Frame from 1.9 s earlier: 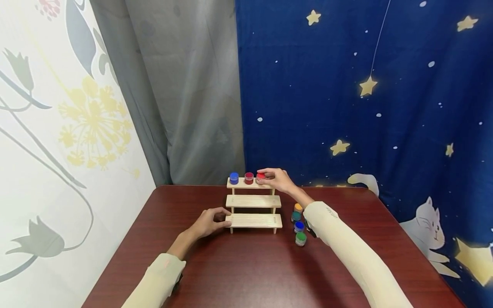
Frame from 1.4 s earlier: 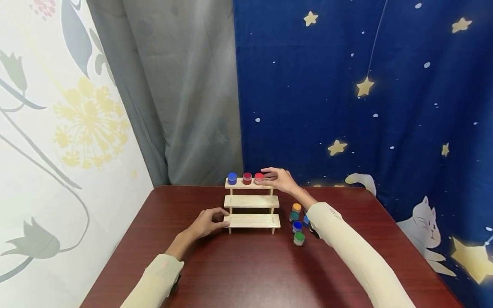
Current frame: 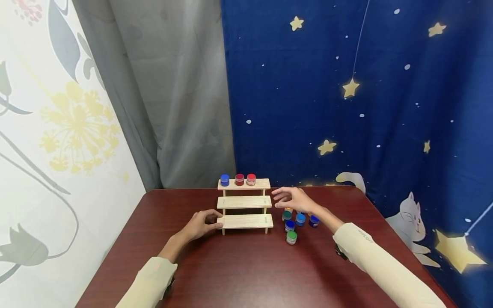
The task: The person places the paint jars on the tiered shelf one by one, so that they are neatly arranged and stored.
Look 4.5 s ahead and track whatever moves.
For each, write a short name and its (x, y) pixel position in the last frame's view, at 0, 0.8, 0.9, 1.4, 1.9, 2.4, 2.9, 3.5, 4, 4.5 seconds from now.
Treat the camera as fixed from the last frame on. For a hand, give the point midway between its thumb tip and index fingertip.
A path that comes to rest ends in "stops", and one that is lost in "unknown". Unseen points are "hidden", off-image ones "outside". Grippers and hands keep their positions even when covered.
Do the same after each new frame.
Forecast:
right hand: (270, 200) (283, 221) (284, 222) (286, 228) (287, 234) (287, 241) (287, 241) (287, 241) (286, 237) (283, 230)

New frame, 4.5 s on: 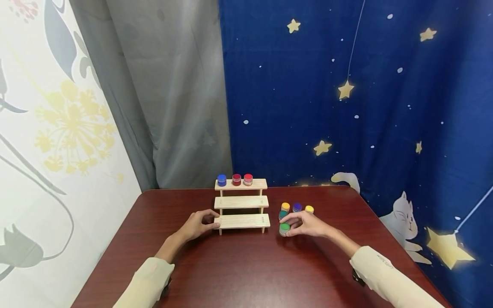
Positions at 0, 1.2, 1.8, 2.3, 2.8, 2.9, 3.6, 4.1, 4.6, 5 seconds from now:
paint jar with light green lid: (284, 229) (276, 206) (273, 197) (269, 188) (264, 181) stops
right hand: (280, 229) (272, 205) (268, 196) (264, 187) (258, 180) (258, 180) (256, 178) (256, 178) (264, 181) (268, 187)

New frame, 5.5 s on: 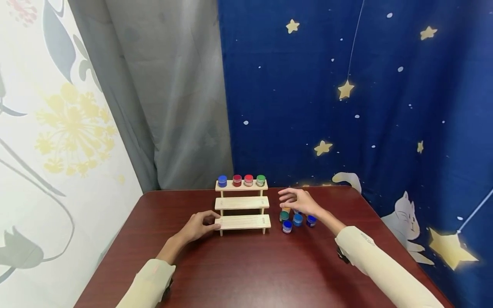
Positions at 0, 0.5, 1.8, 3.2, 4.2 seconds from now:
paint jar with dark blue lid: (287, 227) (287, 227) (285, 230) (280, 219) (252, 204)
right hand: (276, 200) (283, 215) (282, 230) (277, 219) (247, 205)

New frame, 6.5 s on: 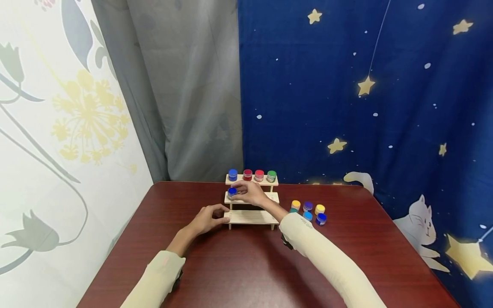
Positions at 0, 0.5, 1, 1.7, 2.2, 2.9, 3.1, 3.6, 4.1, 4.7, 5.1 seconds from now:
right hand: (227, 193) (232, 194) (244, 196) (260, 199) (272, 199) (292, 202) (295, 204) (305, 207) (315, 209) (319, 216) (318, 219)

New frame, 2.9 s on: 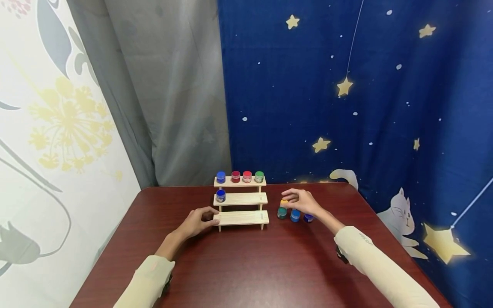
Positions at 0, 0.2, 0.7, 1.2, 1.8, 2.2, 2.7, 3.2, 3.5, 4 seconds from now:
paint jar with dark blue lid: (309, 218) (309, 218) (309, 218) (309, 218) (309, 218) (309, 217) (309, 220) (308, 215) (304, 212) (296, 206)
right hand: (279, 201) (283, 202) (293, 205) (302, 207) (307, 213) (305, 216) (305, 219) (304, 215) (300, 211) (293, 206)

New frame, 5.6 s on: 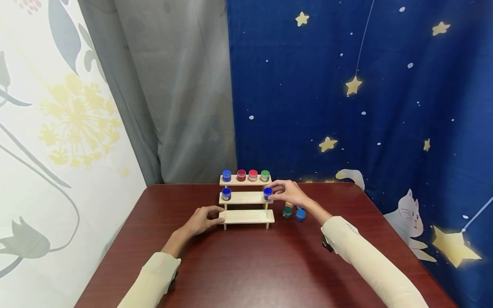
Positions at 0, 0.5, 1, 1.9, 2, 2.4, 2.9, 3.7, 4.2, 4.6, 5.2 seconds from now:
paint jar with dark blue lid: (268, 194) (257, 193) (248, 194) (239, 194) stops
right hand: (264, 193) (252, 193) (244, 194) (234, 194) (233, 194) (235, 194) (246, 195) (260, 196) (271, 196) (281, 201) (295, 209)

